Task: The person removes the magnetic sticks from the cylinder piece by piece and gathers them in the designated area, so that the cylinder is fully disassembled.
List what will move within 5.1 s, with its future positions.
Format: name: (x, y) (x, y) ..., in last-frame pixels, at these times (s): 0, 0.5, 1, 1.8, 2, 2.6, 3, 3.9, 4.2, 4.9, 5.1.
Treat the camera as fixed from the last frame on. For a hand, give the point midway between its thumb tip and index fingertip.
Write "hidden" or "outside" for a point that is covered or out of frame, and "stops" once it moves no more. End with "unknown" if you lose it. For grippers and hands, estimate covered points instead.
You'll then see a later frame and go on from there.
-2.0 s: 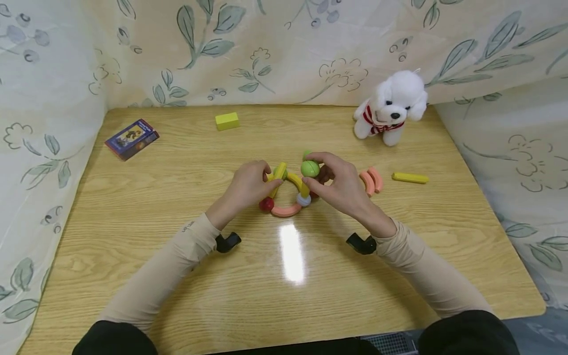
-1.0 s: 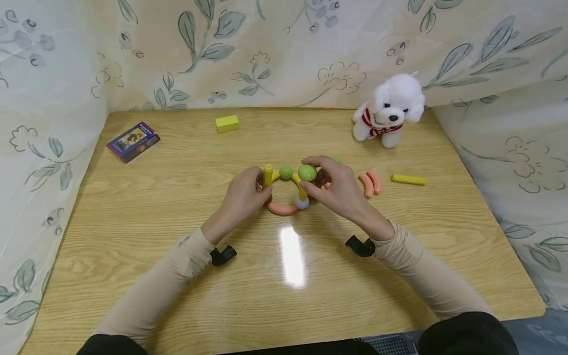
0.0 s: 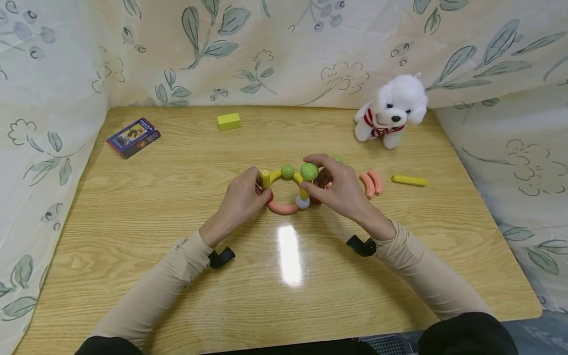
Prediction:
green magnetic ball: (338, 162) (335, 162) (333, 162) (282, 145) (268, 165) stops
curved pink magnetic stick: (329, 184) (329, 181) (328, 179) (295, 160) (282, 172) (279, 164) (284, 177) (280, 185) stops
right hand: (305, 173) (319, 161) (330, 161) (292, 142) (277, 156) (272, 162) (283, 178) unknown

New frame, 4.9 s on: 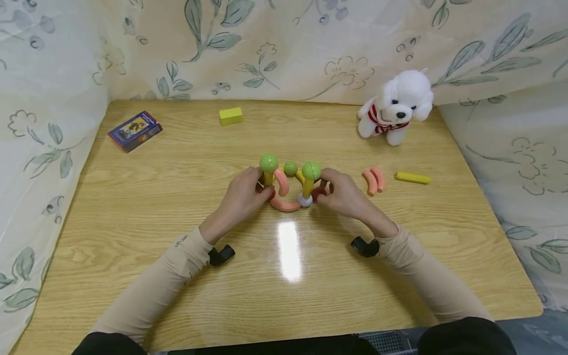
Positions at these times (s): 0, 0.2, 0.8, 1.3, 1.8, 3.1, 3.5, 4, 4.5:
ring of curved magnetic sticks and balls: (287, 189) (286, 189) (285, 191) (286, 201) (283, 204) (286, 204) (286, 205) (280, 204) (281, 203)
green magnetic ball: (311, 171) (311, 170) (304, 178) (280, 196) (275, 193) (275, 193) (273, 191) (254, 169) (254, 170)
green magnetic ball: (269, 163) (269, 164) (265, 162) (274, 155) (276, 154) (276, 153) (280, 154) (298, 154) (298, 154)
straight yellow magnetic stick: (269, 178) (269, 178) (266, 178) (272, 171) hidden hidden hidden (294, 171) (294, 173)
straight yellow magnetic stick: (308, 187) (308, 188) (302, 194) (279, 211) (274, 210) (274, 210) (272, 208) (257, 187) (258, 188)
curved pink magnetic stick: (282, 181) (283, 181) (277, 180) (277, 175) (276, 174) (276, 173) (278, 172) (281, 169) (282, 169)
red magnetic ball: (318, 194) (318, 194) (318, 194) (326, 202) hidden (347, 178) stops
left hand: (271, 186) (271, 185) (268, 187) (276, 179) (257, 187) (274, 221) (273, 219) (261, 200) unknown
right hand: (315, 191) (318, 193) (301, 203) (279, 220) (297, 205) (309, 185) (301, 196) (296, 212) (308, 159)

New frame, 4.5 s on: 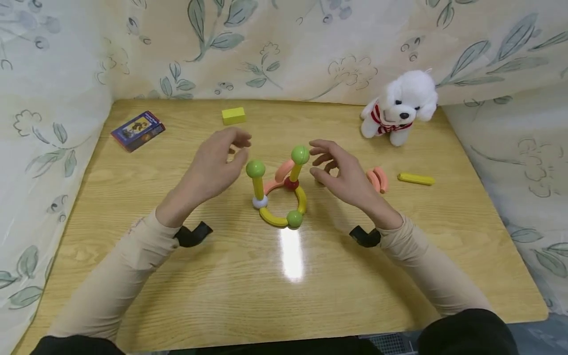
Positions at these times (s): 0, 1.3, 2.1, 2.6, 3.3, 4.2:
green magnetic ball: (300, 155) (304, 157) (303, 157) (303, 156) (301, 157) (311, 135)
curved pink magnetic stick: (284, 170) (280, 130) (199, 186) (196, 191) stops
right hand: (310, 159) (301, 157) (300, 158) (300, 158) (297, 158) (309, 135)

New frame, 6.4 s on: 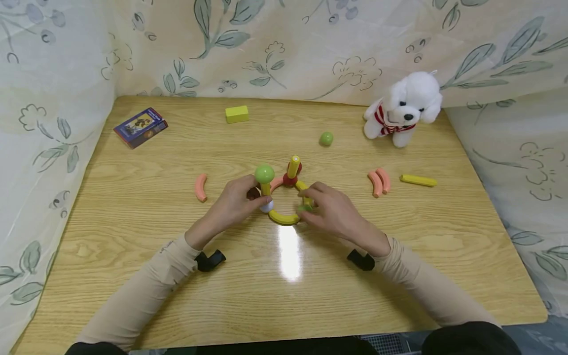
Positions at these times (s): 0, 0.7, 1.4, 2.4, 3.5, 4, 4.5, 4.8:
green magnetic ball: (327, 139) (327, 139) (327, 139) (327, 139) (327, 139) (325, 194) (318, 154) (321, 154)
straight yellow magnetic stick: (293, 167) (292, 166) (294, 163) (371, 157) (421, 192) stops
right hand: (301, 202) (289, 173) (290, 173) (374, 161) (355, 197) (326, 195) (319, 155) (313, 163)

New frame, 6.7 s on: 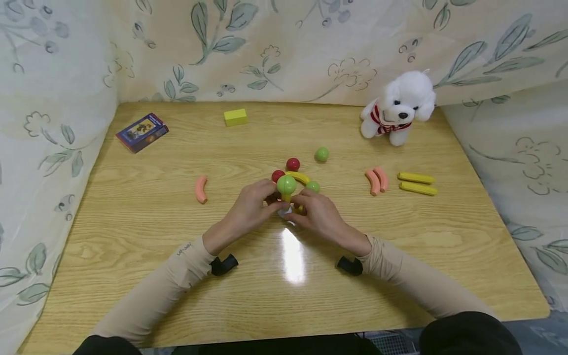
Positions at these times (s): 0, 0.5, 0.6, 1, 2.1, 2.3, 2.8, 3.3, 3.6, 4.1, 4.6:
ring of curved magnetic sticks and balls: (292, 193) (291, 194) (291, 194) (292, 193) (292, 191) (292, 191) (291, 190) (290, 191) (291, 189) (278, 193) (276, 197)
green magnetic ball: (286, 184) (287, 184) (287, 184) (290, 183) (252, 124) (244, 127) (241, 134) (241, 146) stops
left hand: (287, 204) (284, 184) (291, 186) (293, 186) (248, 127) (238, 130) (234, 135) (256, 173) (275, 200) (280, 214) (284, 220)

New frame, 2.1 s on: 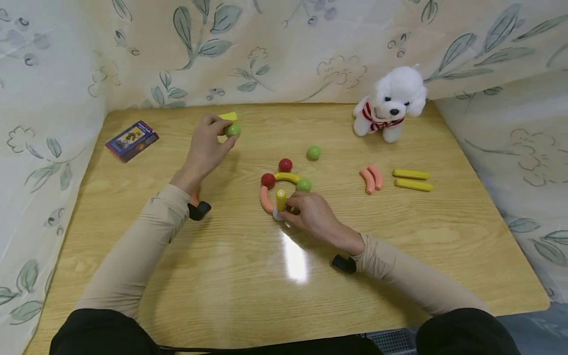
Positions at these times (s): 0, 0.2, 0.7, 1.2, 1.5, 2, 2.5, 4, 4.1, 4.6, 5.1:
ring of curved magnetic sticks and balls: (284, 194) (284, 194) (283, 193) (282, 194) (283, 192) (270, 197) (268, 201) stops
green magnetic ball: (233, 130) (227, 133) (225, 140) (212, 158) stops
straight yellow magnetic stick: (280, 200) (281, 199) (281, 200) (279, 200) (279, 199) (277, 198) (280, 199) (404, 183) (404, 183) (410, 183) (410, 183)
left hand: (236, 131) (228, 133) (225, 139) (247, 177) (267, 204) (273, 218) (277, 224) (274, 223) (274, 223) (268, 220) (276, 221)
right hand: (282, 215) (282, 215) (282, 216) (280, 215) (282, 212) (283, 212) (283, 213) (428, 189) (428, 187) (330, 200) (281, 218)

